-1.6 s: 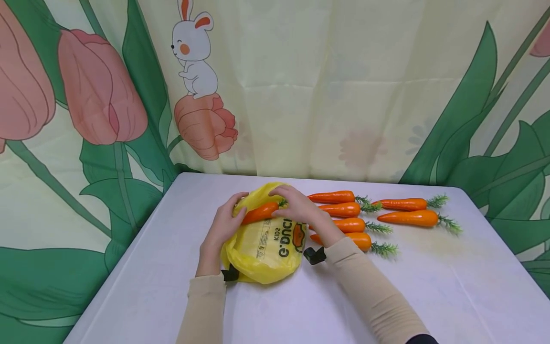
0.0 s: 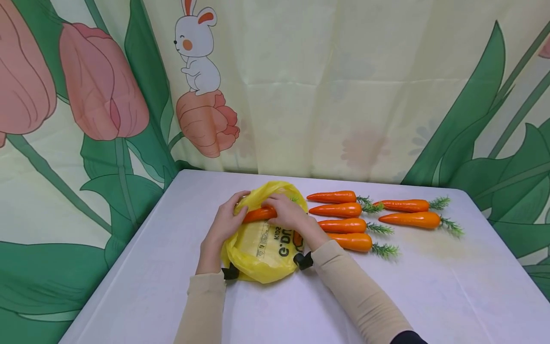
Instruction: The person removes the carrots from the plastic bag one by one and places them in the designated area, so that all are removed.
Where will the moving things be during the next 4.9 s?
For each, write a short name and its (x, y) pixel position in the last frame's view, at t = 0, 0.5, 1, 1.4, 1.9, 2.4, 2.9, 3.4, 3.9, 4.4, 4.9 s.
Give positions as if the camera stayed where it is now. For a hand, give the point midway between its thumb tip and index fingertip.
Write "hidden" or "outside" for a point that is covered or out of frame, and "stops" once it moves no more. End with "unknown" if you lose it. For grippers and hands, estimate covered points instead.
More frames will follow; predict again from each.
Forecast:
orange toy carrot with green leaves: (261, 214) (261, 218) (261, 218) (266, 213) (281, 207) (304, 201) (328, 201) (348, 203) (373, 205) (398, 213) (416, 220)
right hand: (266, 215) (267, 217) (267, 217) (275, 212) (290, 207) (314, 203) (341, 203) (361, 206) (384, 209) (411, 216) (428, 224)

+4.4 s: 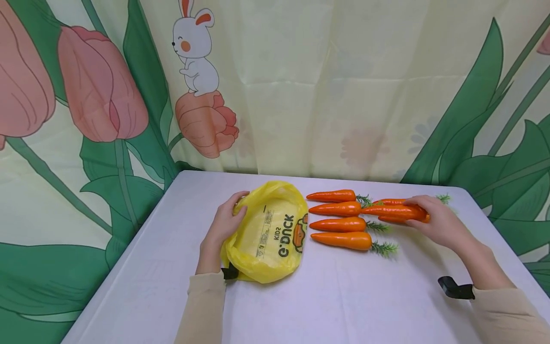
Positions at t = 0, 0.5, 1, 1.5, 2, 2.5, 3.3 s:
orange toy carrot with green leaves: (397, 211) (416, 219) (423, 225) (420, 231) (418, 236) stops
right hand: (410, 215) (428, 223) (434, 228) (433, 234) (431, 239) (431, 239) (426, 227)

